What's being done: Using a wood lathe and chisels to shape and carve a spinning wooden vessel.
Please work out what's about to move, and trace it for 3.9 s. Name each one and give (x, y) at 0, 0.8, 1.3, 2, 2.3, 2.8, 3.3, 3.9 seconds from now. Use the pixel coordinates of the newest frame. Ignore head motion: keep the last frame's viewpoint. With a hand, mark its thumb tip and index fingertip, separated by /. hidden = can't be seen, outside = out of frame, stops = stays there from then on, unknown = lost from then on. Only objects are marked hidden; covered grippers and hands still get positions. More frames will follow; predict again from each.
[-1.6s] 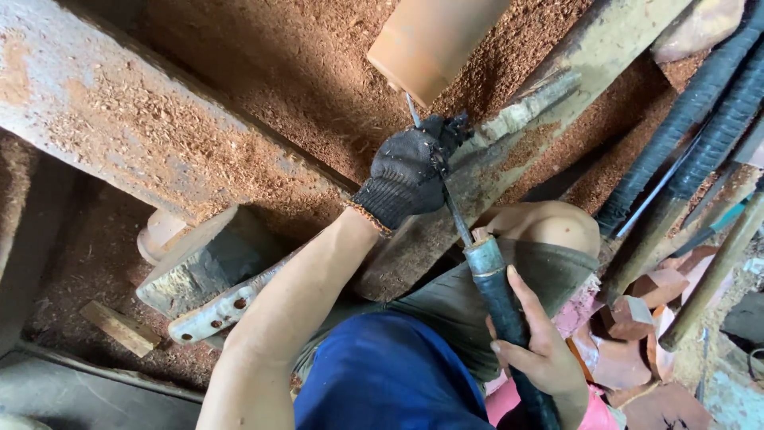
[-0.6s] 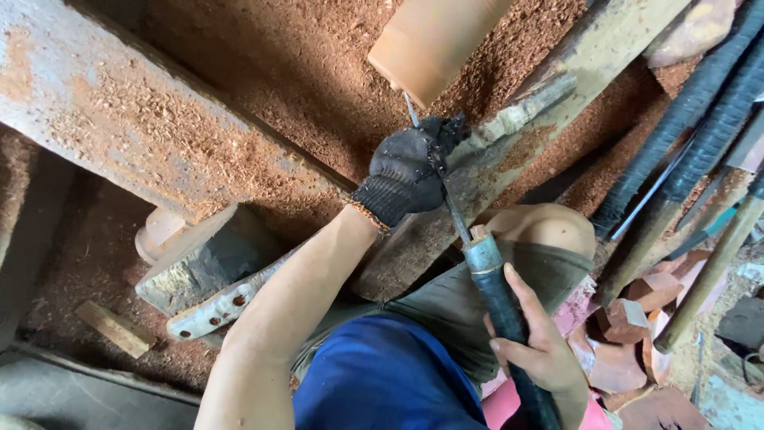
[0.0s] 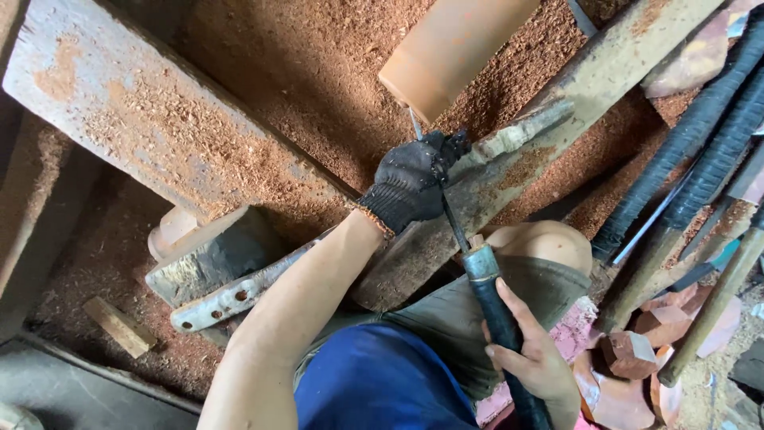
long chisel with black-wrapped wooden handle and wedged collar: (503, 327) (505, 328) (503, 326) (505, 325) (513, 321) (699, 408) outside outside
left hand: (436, 182)/(450, 151) (435, 178)/(459, 142) (438, 179)/(459, 140) (436, 181)/(460, 135) (440, 170)/(459, 131) (434, 89)/(416, 95) (391, 108)/(375, 97) (341, 80)/(372, 76)
right hand: (489, 355)/(502, 284) (488, 355)/(500, 278) (487, 350)/(499, 279) (491, 346)/(497, 278) (499, 339)/(497, 269) (659, 388)/(721, 334) outside (750, 184)/outside

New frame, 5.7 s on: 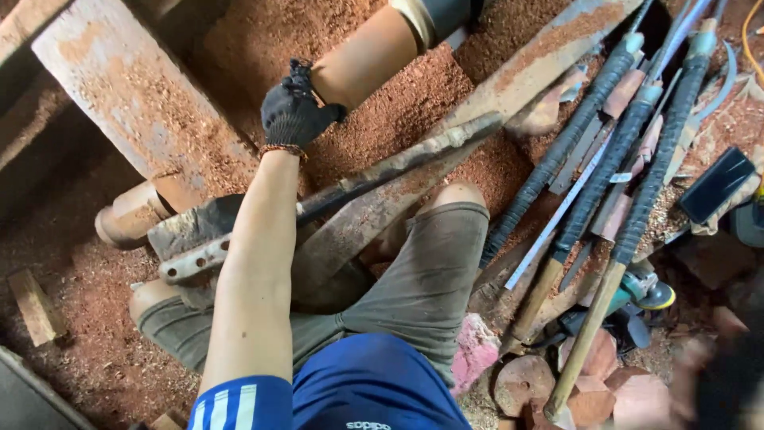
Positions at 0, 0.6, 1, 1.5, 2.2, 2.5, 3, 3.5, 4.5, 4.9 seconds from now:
pointed chisel with black-wrapped handle and metal collar: hidden (483, 267) (456, 212) (439, 202) (436, 209) (440, 222) (445, 210) (454, 212) (439, 230) (449, 216)
metal tool rest bar with holes: (328, 199) (313, 191) (302, 190) (309, 182) (309, 182) (309, 182) (316, 189) stops
left hand: (344, 115)/(309, 69) (372, 177)/(356, 158) (373, 145)/(361, 133) (396, 130)/(384, 131) (390, 132)/(385, 123) (395, 134)/(387, 123) (390, 139)/(391, 133) (385, 129)/(387, 132) (392, 138)/(390, 126) (383, 145)/(387, 132)

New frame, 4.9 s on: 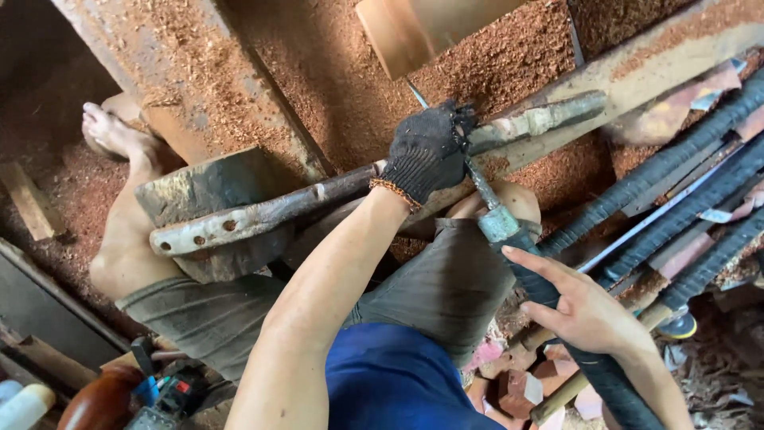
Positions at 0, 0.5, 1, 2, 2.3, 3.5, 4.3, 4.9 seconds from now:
pointed chisel with black-wrapped handle and metal collar: (540, 284) (512, 291) (515, 287) (520, 275) (509, 280) (547, 268) (517, 280) (551, 265)
left hand: (454, 145)/(461, 128) (453, 155)/(461, 144) (454, 154)/(470, 134) (454, 162)/(459, 143) (455, 163)/(465, 146) (457, 151)/(462, 133) (455, 149)/(461, 136) (456, 133)/(454, 125)
right hand: (521, 309)/(505, 244) (497, 318)/(490, 257) (503, 313)/(492, 254) (509, 305)/(496, 251) (495, 308)/(490, 255) (539, 297)/(518, 246) (506, 305)/(495, 252) (535, 293)/(512, 237)

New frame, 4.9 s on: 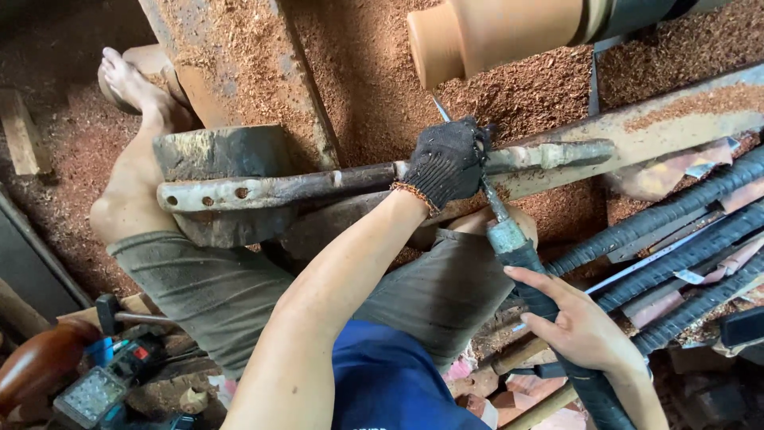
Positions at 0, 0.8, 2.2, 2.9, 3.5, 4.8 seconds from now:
pointed chisel with black-wrapped handle and metal collar: (540, 296) (520, 301) (540, 295) (525, 301) (505, 321) (477, 298)
metal tool rest bar with holes: (380, 176) (380, 176) (380, 176) (380, 176) (356, 186) (357, 168)
left hand: (474, 156)/(474, 149) (467, 165)/(471, 154) (474, 153)/(475, 144) (472, 170)/(475, 158) (479, 153)/(497, 114) (496, 163)/(507, 145)
right hand: (521, 321)/(508, 264) (508, 325)/(499, 274) (531, 319)/(515, 268) (514, 327)/(503, 278) (488, 348)/(500, 284) (457, 323)/(481, 250)

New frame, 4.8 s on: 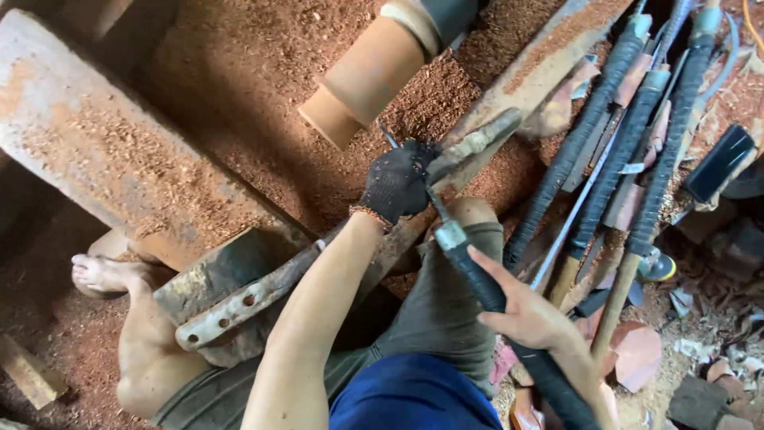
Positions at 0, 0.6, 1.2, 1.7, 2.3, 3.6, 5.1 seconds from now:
pointed chisel with black-wrapped handle and metal collar: (489, 290) (504, 282) (493, 292) (492, 293) (493, 286) (496, 280) (493, 278)
left hand: (440, 172)/(441, 152) (411, 186)/(415, 171) (411, 189)/(413, 178) (409, 186)/(416, 170) (402, 186)/(407, 170) (396, 201)/(400, 184) (396, 192)/(398, 179)
right hand: (485, 321)/(470, 247) (505, 312)/(477, 242) (492, 320)/(473, 250) (489, 321)/(469, 251) (493, 315)/(471, 251) (499, 309)/(472, 249) (495, 306)/(470, 249)

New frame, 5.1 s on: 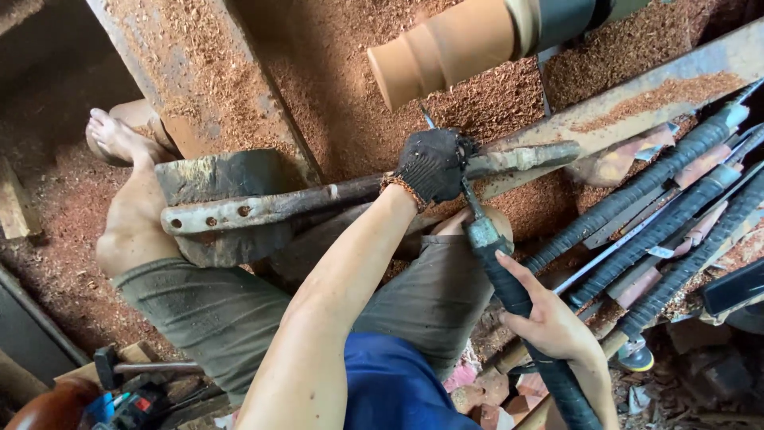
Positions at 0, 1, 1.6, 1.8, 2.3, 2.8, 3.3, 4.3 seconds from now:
pointed chisel with black-wrapped handle and metal collar: (512, 291) (505, 296) (516, 292) (510, 296) (506, 299) (533, 284) (540, 280) (509, 320)
left hand: (449, 176)/(455, 163) (454, 176)/(465, 161) (454, 176)/(459, 163) (458, 175)/(466, 159) (472, 172)/(480, 157) (455, 180)/(460, 165) (469, 171)/(468, 160) (469, 159)/(481, 123)
right hand: (503, 319)/(499, 256) (494, 323)/(497, 259) (506, 322)/(504, 260) (498, 324)/(500, 265) (490, 325)/(496, 264) (525, 311)/(514, 252) (534, 312)/(521, 254) (497, 347)/(506, 282)

